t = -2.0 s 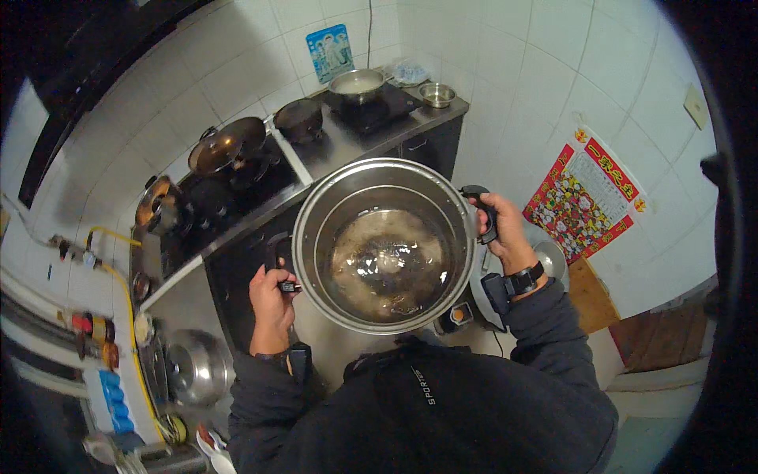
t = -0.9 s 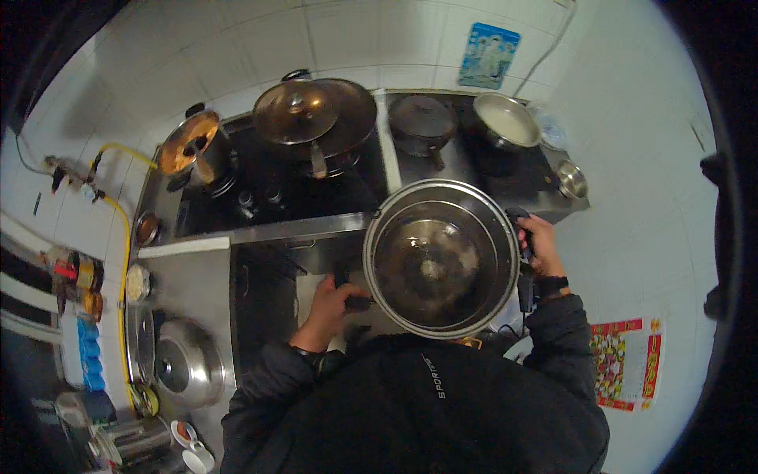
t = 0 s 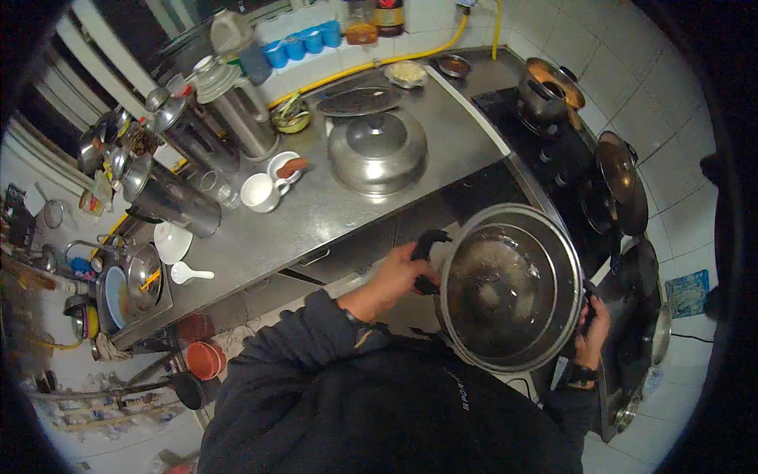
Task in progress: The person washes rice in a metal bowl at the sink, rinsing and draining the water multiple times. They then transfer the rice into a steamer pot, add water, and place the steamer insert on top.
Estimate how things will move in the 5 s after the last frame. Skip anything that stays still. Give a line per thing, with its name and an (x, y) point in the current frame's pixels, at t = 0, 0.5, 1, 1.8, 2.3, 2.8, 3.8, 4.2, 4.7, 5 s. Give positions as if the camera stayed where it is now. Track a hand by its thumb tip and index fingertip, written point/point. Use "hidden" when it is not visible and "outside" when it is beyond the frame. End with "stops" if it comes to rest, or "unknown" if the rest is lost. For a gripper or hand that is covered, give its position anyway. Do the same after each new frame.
steel steamer pot with black handles: (510, 288) (337, 229) (317, 219) (318, 230) (320, 222) (318, 219) (317, 217) (319, 217) (320, 216) (328, 222)
perforated metal steamer insert: (358, 102) (358, 102) (358, 102) (362, 107) (382, 92) (310, 208) (323, 222) (317, 226) (324, 220) (333, 229)
left hand: (430, 272)/(434, 263) (245, 252)/(246, 246) (227, 256)/(237, 265) (226, 263)/(238, 274) (229, 251)/(240, 263) (233, 243)/(243, 252) (234, 238)/(244, 247) (234, 238)/(244, 247) (230, 240)/(239, 253) (223, 230)/(233, 239)
right hand: (595, 297)/(590, 301) (452, 186)/(451, 193) (397, 162)/(392, 165) (396, 98)/(400, 101) (452, 92)/(443, 85) (370, 186)/(360, 182) (343, 230)/(339, 224) (340, 241)/(331, 231) (395, 177)/(399, 165) (413, 187)/(415, 173)

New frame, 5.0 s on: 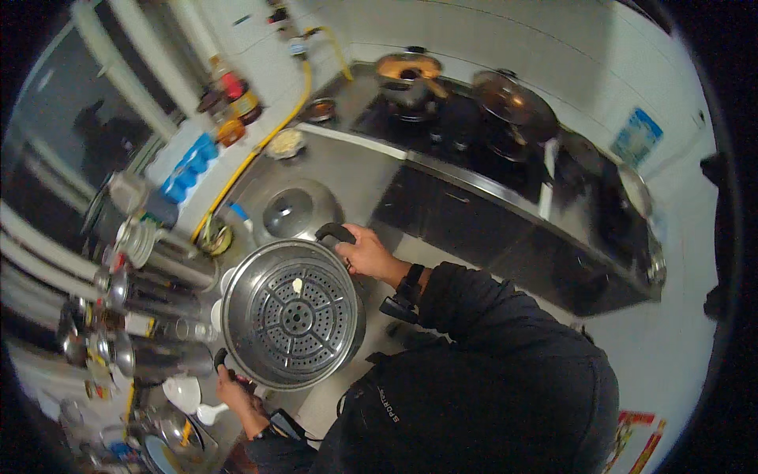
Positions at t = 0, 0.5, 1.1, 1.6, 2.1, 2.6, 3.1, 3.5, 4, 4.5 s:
steel steamer pot with black handles: (290, 314) (376, 285) (430, 199) (382, 156) (357, 150) stops
perforated metal steamer insert: (298, 316) (386, 286) (435, 201) (385, 158) (362, 154) stops
metal bowl of rice: (634, 190) (634, 190) (634, 190) (634, 190) (634, 190) (634, 190) (636, 192) (638, 191) (651, 193) (637, 189)
left hand: (216, 365)/(229, 368) (253, 300)/(262, 306) (339, 183)/(338, 188) (314, 144)/(313, 149) (292, 142)/(294, 150) (306, 124)/(308, 132) (375, 144)/(371, 152) (371, 162)/(365, 168) (351, 183)/(345, 186) (293, 229)/(290, 225)
right hand: (338, 245)/(334, 232) (466, 251)/(467, 232) (508, 198)/(508, 185) (450, 157)/(454, 148) (416, 144)/(426, 138) (525, 227)/(517, 233) (632, 216)/(625, 221) (635, 218)/(628, 219) (652, 228)/(644, 229) (649, 233)/(640, 233)

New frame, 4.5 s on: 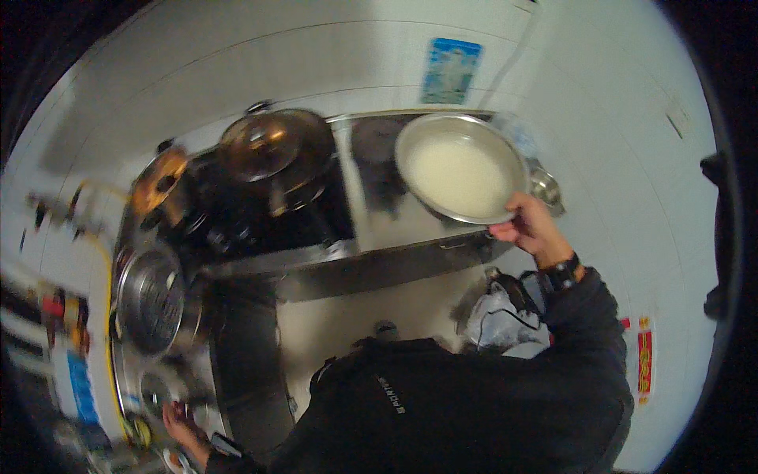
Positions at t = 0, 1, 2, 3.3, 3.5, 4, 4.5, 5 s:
metal bowl of rice: (462, 168) (132, 272) (125, 313) (125, 298) (128, 294) (142, 296) stops
left hand: (166, 408)/(164, 401) (140, 392)/(133, 382) (120, 356)/(124, 342) (114, 362)/(119, 347) (114, 366)/(119, 353) (128, 330)/(128, 319) (140, 335)/(129, 320) (134, 338)/(123, 325)
right hand: (508, 202)/(495, 203) (169, 265)/(173, 271) (154, 308)/(161, 313) (156, 292)/(159, 297) (159, 288)/(164, 293) (172, 288)/(175, 288) (179, 291)/(181, 291) (174, 291)/(180, 292)

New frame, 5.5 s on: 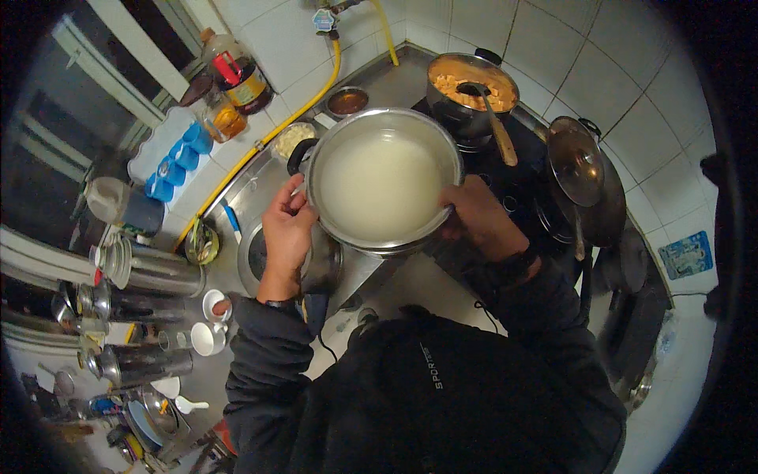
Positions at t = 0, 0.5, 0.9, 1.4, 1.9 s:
metal bowl of rice: (384, 179) (394, 181) (409, 175) stops
left hand: (311, 208)/(302, 177) (328, 215)/(309, 183) (350, 215)/(325, 183) stops
right hand: (441, 195)/(435, 202) (451, 193)/(447, 203) (461, 177)/(464, 192) (456, 172)/(462, 188) (456, 171)/(464, 189)

